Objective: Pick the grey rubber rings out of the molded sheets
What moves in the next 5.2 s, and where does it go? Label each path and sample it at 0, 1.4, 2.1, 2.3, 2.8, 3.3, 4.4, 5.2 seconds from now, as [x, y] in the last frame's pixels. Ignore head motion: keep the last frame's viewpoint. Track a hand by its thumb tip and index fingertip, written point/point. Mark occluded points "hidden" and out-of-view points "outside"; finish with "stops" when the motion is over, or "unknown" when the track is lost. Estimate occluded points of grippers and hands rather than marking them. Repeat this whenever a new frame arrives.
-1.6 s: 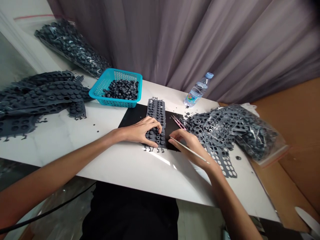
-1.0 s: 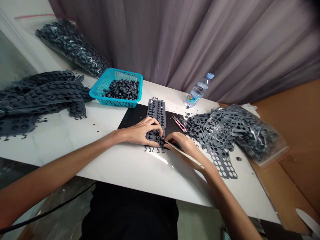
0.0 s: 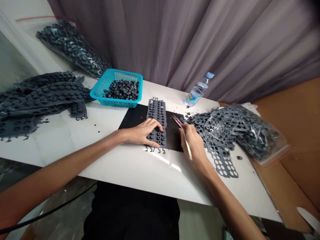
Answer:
thin pale picking stick: [187, 145] [189, 154] [185, 161] [187, 150] [193, 148] [187, 152] [183, 159] [193, 144]
left hand: [159, 147]/[162, 132] [163, 146]/[162, 132] [164, 148]/[162, 133] [164, 148]/[162, 133] [164, 151]/[162, 136] [161, 152]/[162, 137] stops
right hand: [182, 131]/[181, 128] [170, 148]/[168, 147] [166, 143]/[165, 141] [178, 135]/[177, 131] [175, 135]/[175, 133] [169, 145]/[167, 144] [166, 144]/[163, 141] [183, 133]/[181, 130]

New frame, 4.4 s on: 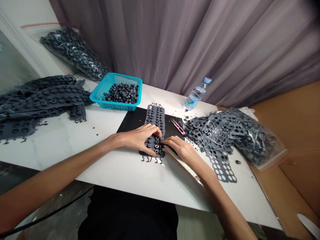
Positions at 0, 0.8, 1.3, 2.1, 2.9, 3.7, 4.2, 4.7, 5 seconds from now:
grey molded rubber ring sheet: [154, 132] [155, 131] [155, 132] [154, 132] [154, 133] [154, 134] [154, 133] [153, 144] [153, 144]
thin pale picking stick: [181, 163] [191, 147] [183, 155] [179, 160] [182, 152] [179, 155] [180, 147] [189, 144] [188, 144]
left hand: [157, 156]/[161, 139] [157, 157]/[165, 135] [157, 157]/[161, 139] [157, 157]/[161, 138] [159, 157]/[163, 134] [158, 158]/[163, 136] [158, 159]/[164, 135] [163, 139]/[161, 138] [160, 137]/[160, 129]
right hand: [164, 148]/[161, 144] [181, 136]/[179, 134] [165, 144]/[166, 143] [163, 142]/[163, 140] [167, 139]/[167, 139] [164, 142]/[163, 138] [174, 134]/[173, 131] [186, 133]/[187, 125] [184, 132]/[185, 125]

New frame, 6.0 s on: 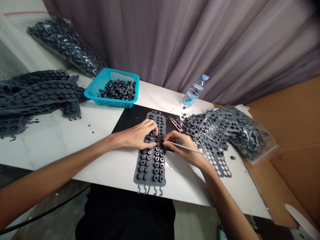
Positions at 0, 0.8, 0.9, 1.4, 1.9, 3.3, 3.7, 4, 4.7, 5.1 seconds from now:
thin pale picking stick: [185, 147] [182, 155] [182, 155] [183, 152] [183, 154] [184, 155] [182, 157] [180, 157] [195, 140] [197, 140]
right hand: [165, 142]/[165, 142] [162, 147]/[159, 145] [162, 146]/[159, 145] [165, 144]/[161, 142] [163, 148]/[163, 147] [164, 149]/[163, 147] [163, 147]/[159, 144] [164, 140]/[162, 137] [188, 131]/[188, 130] [188, 130]/[189, 130]

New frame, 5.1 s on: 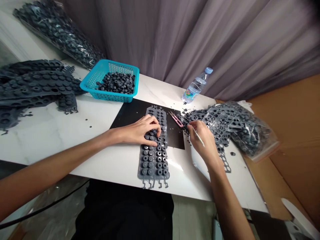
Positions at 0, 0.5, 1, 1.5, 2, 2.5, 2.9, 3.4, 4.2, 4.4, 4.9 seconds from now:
thin pale picking stick: [198, 136] [199, 136] [192, 138] [190, 137] [204, 135] [195, 139] [187, 145] [187, 143] [181, 147] [184, 146] [185, 146]
left hand: [157, 145]/[158, 137] [157, 145]/[158, 138] [158, 145]/[161, 139] [157, 149]/[161, 144] [167, 141]/[165, 134] [162, 144]/[164, 128] [163, 145]/[166, 129] [164, 140]/[162, 134] [159, 134]/[161, 132] stops
right hand: [189, 126]/[190, 125] [192, 126]/[191, 126] [186, 127]/[186, 127] [182, 128]/[183, 130] [194, 122]/[196, 124] [183, 124]/[184, 125] [169, 135]/[169, 134] [168, 136]/[169, 137] [164, 139]/[165, 138] stops

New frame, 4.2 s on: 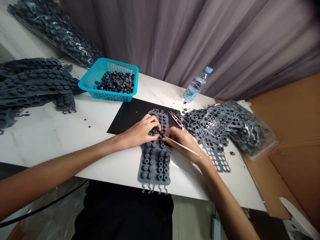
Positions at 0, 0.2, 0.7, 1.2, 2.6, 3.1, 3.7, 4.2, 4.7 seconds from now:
thin pale picking stick: [182, 147] [184, 145] [185, 146] [183, 149] [189, 145] [187, 147] [190, 142] [189, 147] [187, 148]
right hand: [164, 139]/[165, 138] [165, 138]/[167, 137] [165, 138]/[167, 137] [165, 137]/[162, 133] [169, 137]/[169, 138] [170, 137]/[166, 134] [178, 127]/[177, 123] [170, 138]/[170, 137] [169, 138]/[169, 136]

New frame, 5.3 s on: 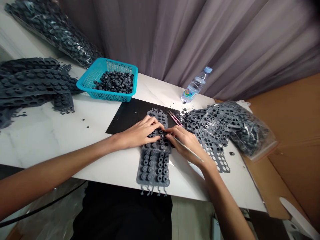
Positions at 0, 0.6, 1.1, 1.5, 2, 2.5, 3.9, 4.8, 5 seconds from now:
right hand: [168, 135]/[165, 132] [168, 137]/[166, 136] [169, 137]/[167, 135] [168, 138]/[167, 135] [169, 137]/[167, 135] [169, 139]/[169, 139] [168, 138]/[165, 133] [168, 139]/[167, 136] [168, 139]/[168, 137]

